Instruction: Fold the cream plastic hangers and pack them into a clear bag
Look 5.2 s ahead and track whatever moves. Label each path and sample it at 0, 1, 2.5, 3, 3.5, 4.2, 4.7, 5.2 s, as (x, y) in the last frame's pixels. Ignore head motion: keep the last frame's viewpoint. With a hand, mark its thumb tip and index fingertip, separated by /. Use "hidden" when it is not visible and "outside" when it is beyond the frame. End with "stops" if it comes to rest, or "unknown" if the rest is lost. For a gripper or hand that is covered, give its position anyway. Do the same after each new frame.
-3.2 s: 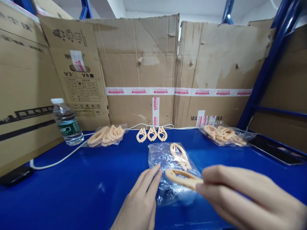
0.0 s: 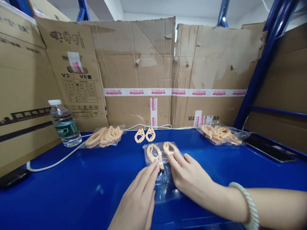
cream folding hanger: (150, 135) hidden (152, 155) stops
cream folding hanger: (140, 136) (140, 136) (140, 136) (140, 136) (138, 139) (169, 146) (169, 155) (167, 153)
left hand: (150, 189)/(162, 167) (146, 190)/(158, 173) (148, 188)/(157, 165) (147, 189)/(158, 169) stops

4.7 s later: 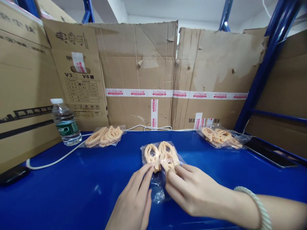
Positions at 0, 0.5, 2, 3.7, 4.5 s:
cream folding hanger: (152, 157) (152, 157) (145, 179) hidden hidden
cream folding hanger: (168, 157) (166, 154) (166, 175) hidden hidden
clear plastic bag: (162, 168) (161, 169) (159, 179) (139, 177) (107, 134)
left hand: (147, 188)/(154, 167) (145, 189)/(156, 169) (129, 192)/(129, 200) (98, 191)/(106, 194) (104, 121)/(101, 120)
right hand: (170, 186)/(171, 187) (166, 173)/(169, 173) (181, 178)/(189, 178) (170, 166)/(172, 174) (117, 122)/(119, 122)

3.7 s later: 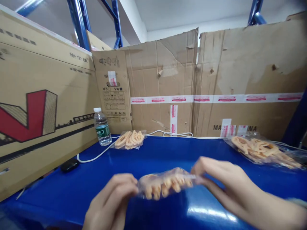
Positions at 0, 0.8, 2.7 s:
clear plastic bag: (166, 183) (131, 137) (129, 135)
left hand: (131, 189)/(137, 194) (128, 125)/(127, 125) (247, 137)/(249, 140)
right hand: (198, 177)/(200, 186) (140, 126)/(141, 127) (261, 143)/(273, 145)

